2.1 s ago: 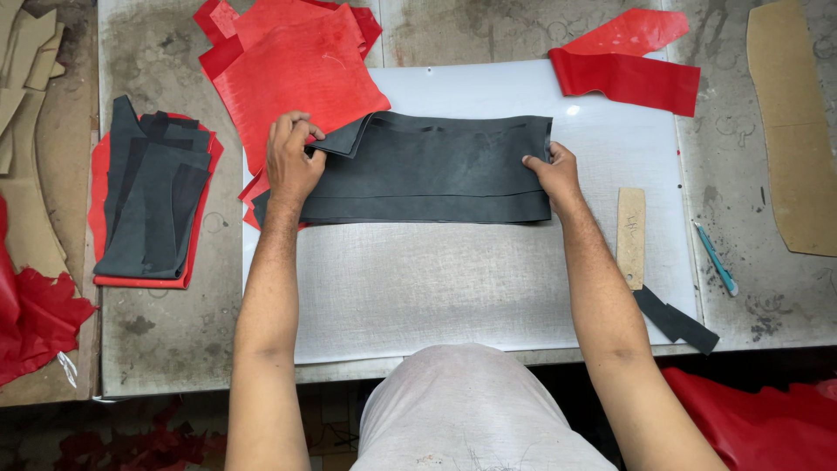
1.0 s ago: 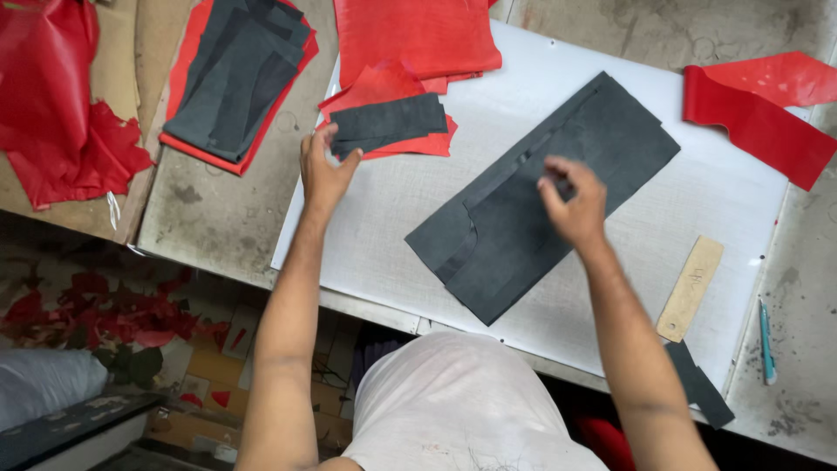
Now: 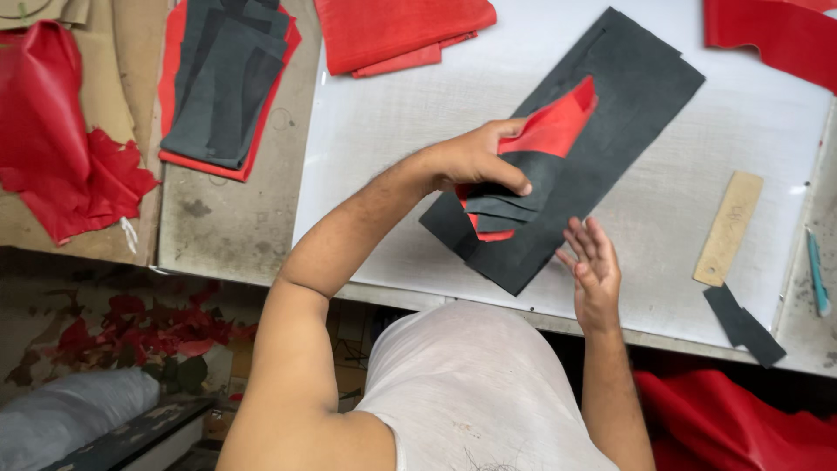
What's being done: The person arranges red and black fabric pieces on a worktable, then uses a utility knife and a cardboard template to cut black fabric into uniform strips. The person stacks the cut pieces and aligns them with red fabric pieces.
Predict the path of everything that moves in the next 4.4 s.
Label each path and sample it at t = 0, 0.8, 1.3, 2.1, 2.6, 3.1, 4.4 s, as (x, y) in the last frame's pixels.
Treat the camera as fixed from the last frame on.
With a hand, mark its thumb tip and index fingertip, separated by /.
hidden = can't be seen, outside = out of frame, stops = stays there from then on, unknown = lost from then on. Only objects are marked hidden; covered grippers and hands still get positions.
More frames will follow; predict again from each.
bundle of small red and black fabric pieces: (526, 170) (573, 205) (525, 220) (509, 209) stops
small black fabric strip: (254, 94) (254, 94) (254, 94) (254, 94) (227, 110) (440, 220) (487, 204)
left hand: (519, 189)/(539, 140) (521, 206)/(557, 128) (329, 147)/(297, 123) (242, 157)/(223, 156) (243, 141)/(211, 136) (408, 245)/(423, 226) (374, 249)/(375, 240)
right hand: (577, 261)/(589, 220) (581, 245)/(602, 214) (549, 247)/(584, 217) (566, 255)/(581, 238) (546, 248)/(553, 232) (480, 270)/(493, 234) (617, 71)/(654, 51)

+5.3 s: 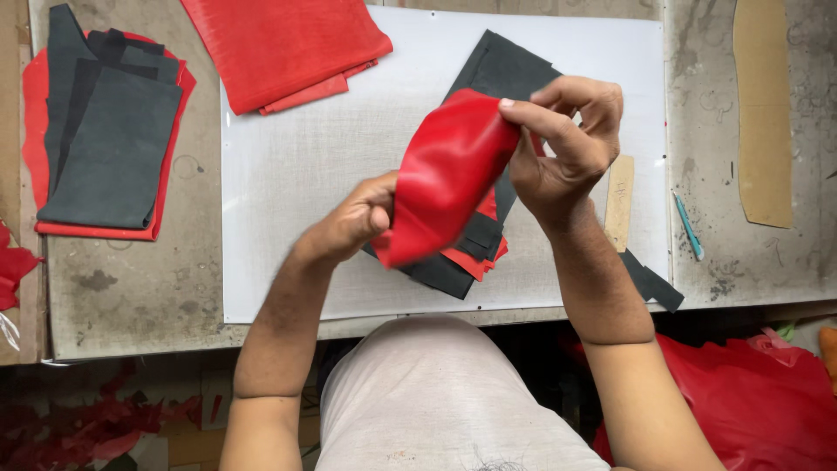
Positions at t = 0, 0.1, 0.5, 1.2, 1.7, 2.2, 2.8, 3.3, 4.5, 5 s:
stack of folded black pieces on red fabric: (111, 133) (111, 133) (111, 133) (111, 133) (111, 133) (111, 133) (31, 85) (523, 179) (490, 201) (490, 201)
wide red fabric strips: (447, 177) (460, 183) (390, 176) (396, 151) (472, 213) (467, 200) (467, 200) (467, 200) hidden hidden
stack of large folded red fabric panels: (288, 46) (288, 46) (288, 46) (288, 46) (288, 46) (288, 46) (288, 46) (288, 46) outside (305, 4)
left hand: (386, 222)/(432, 194) (401, 177)/(462, 174) (351, 137)/(381, 112) (384, 121)/(360, 67) (393, 167)/(389, 150) (94, 201)/(66, 225) (31, 92)/outside (505, 169)/(499, 91) (302, 28)/(302, 51) (303, 48)/(277, 61)
right hand: (513, 102)/(511, 102) (503, 117)/(507, 103) (531, 284)/(484, 268) (401, 214)/(398, 161) (526, 238)/(525, 195) (536, 205)/(549, 186) (544, 239)/(547, 225) (600, 211)/(572, 175) (576, 241)/(582, 230) (570, 232)/(564, 220)

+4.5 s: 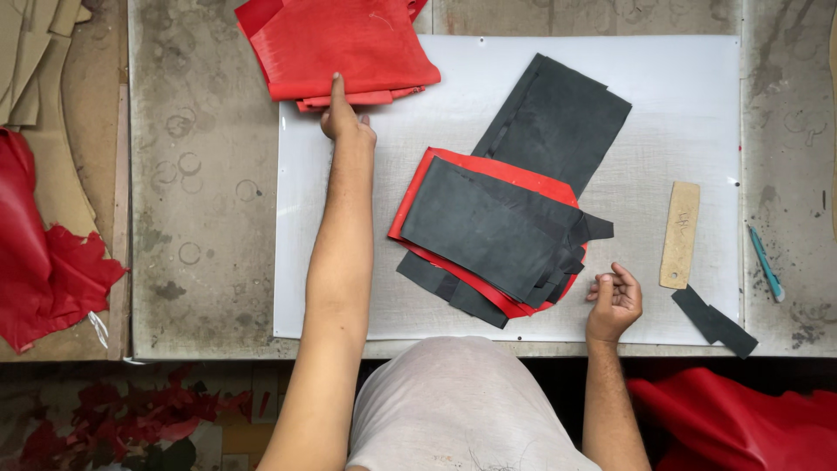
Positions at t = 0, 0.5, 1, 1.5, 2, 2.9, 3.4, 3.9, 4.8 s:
stack of long black fabric panels: (543, 137) (543, 137) (543, 137) (543, 137) (543, 137) (543, 137) (581, 187) (572, 205) (588, 202)
stack of large folded red fabric panels: (340, 46) (340, 55) (300, 238) (298, 268) (551, 225) (542, 220) (549, 197) (568, 170) (585, 161)
left hand: (338, 75)/(341, 93) (339, 92)/(318, 103) (266, 301)/(263, 289) (261, 295)/(240, 268) (481, 195)/(477, 161) (466, 276)/(465, 264) (477, 243)/(476, 234) (511, 187)/(504, 148) (517, 211)/(541, 178)
right hand: (606, 277)/(614, 267) (596, 268)/(591, 256) (414, 168)/(365, 180) (352, 229)/(359, 207) (586, 296)/(610, 276) (502, 320)/(518, 273) (544, 270)/(545, 257) (569, 218)/(562, 220) (551, 231)/(567, 187)

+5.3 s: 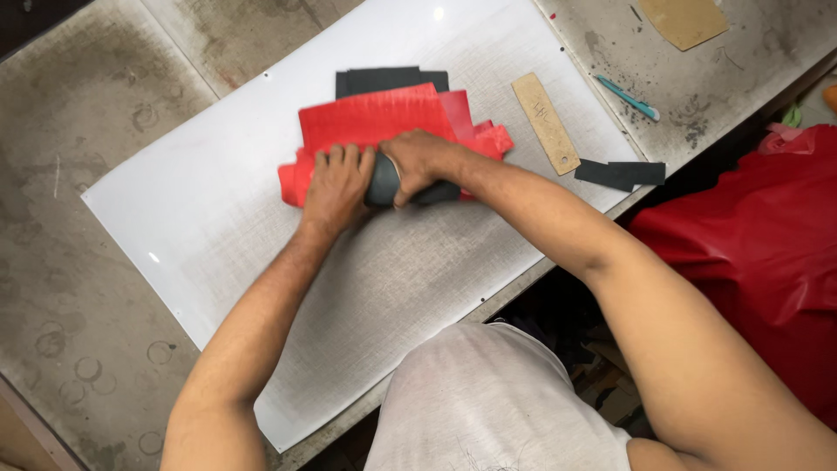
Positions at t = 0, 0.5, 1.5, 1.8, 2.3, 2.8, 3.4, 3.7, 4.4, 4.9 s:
stack of long black fabric panels: (395, 173) (417, 216) (418, 216) (401, 250) (400, 280) (401, 280) (404, 283) (406, 288) (409, 284) (417, 274)
stack of large folded red fabric panels: (390, 131) (401, 181) (423, 203) (399, 221) (403, 234) (402, 231) (405, 227) (407, 233) (419, 232) (405, 228)
left hand: (363, 190)/(365, 143) (386, 269)/(385, 208) (405, 270)/(386, 201) (394, 288)/(388, 242) (345, 244)/(323, 254) (353, 258)/(327, 266) (364, 252)/(367, 227) (360, 235)/(371, 214) (375, 228)/(387, 201) (399, 303)/(400, 260)
right hand: (399, 207)/(384, 161) (419, 261)/(403, 207) (421, 266)/(399, 201) (419, 303)/(403, 247) (431, 315)/(407, 261) (432, 318)/(410, 262) (436, 317)/(407, 265) (438, 319)/(411, 270) (445, 314)/(418, 263) (443, 311)/(417, 267)

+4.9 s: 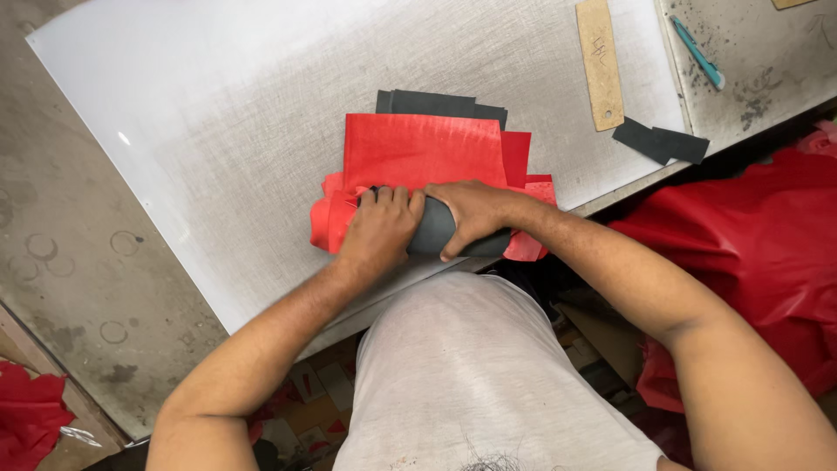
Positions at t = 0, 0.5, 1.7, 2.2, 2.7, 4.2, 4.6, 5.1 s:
stack of long black fabric panels: (434, 220) (436, 192) (455, 235) (400, 98) outside stops
stack of large folded red fabric panels: (432, 164) (438, 146) (403, 190) (321, 38) (286, 42) stops
single large folded red fabric panel: hidden hidden hidden hidden (376, 96) (563, 157) (473, 114) (399, 129)
left hand: (400, 242)/(413, 197) (412, 236)/(413, 154) (406, 236)/(420, 210) (395, 161)/(371, 93) (373, 215)/(346, 168) (460, 215)/(467, 202) (356, 176)/(374, 170) (287, 194)/(287, 173)
right hand: (448, 262)/(428, 208) (456, 230)/(446, 172) (441, 143)/(442, 114) unknown

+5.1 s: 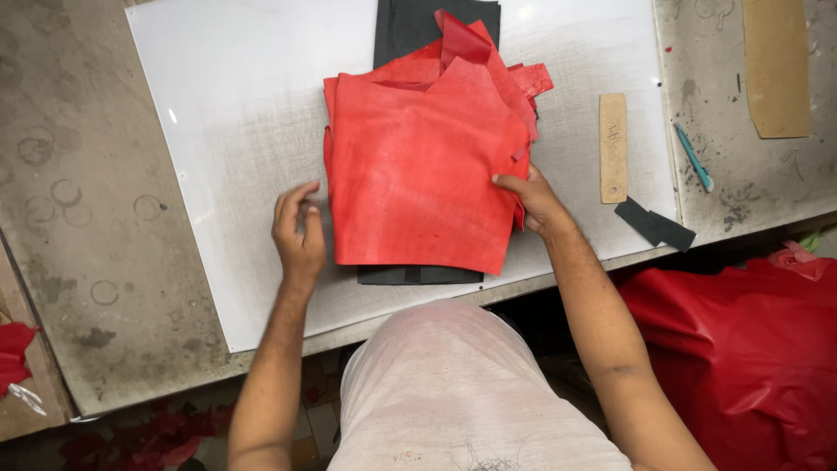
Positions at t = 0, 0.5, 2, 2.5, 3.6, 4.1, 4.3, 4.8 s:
stack of long black fabric panels: (412, 29) (412, 29) (413, 251) (425, 149) (417, 168) (417, 168) (414, 170) (422, 163)
stack of large folded red fabric panels: (412, 68) (412, 68) (412, 68) (430, 74) (430, 51) (442, 48) (439, 45) (445, 57)
single large folded red fabric panel: (425, 170) (418, 165) (416, 160) (412, 93) (413, 103) stops
left hand: (317, 208)/(322, 189) (389, 244)/(372, 213) (378, 276)/(366, 249) (375, 141)/(364, 148) (342, 91)/(315, 70) (353, 117)/(347, 81) (315, 92)/(314, 51) (403, 200)/(401, 138)
right hand: (499, 171)/(497, 149) (464, 56)/(478, 55) (455, 245)/(419, 211) (454, 143)/(446, 137) (430, 204)/(416, 160) (430, 195)/(415, 159) (426, 200)/(410, 162) (432, 192)/(421, 154)

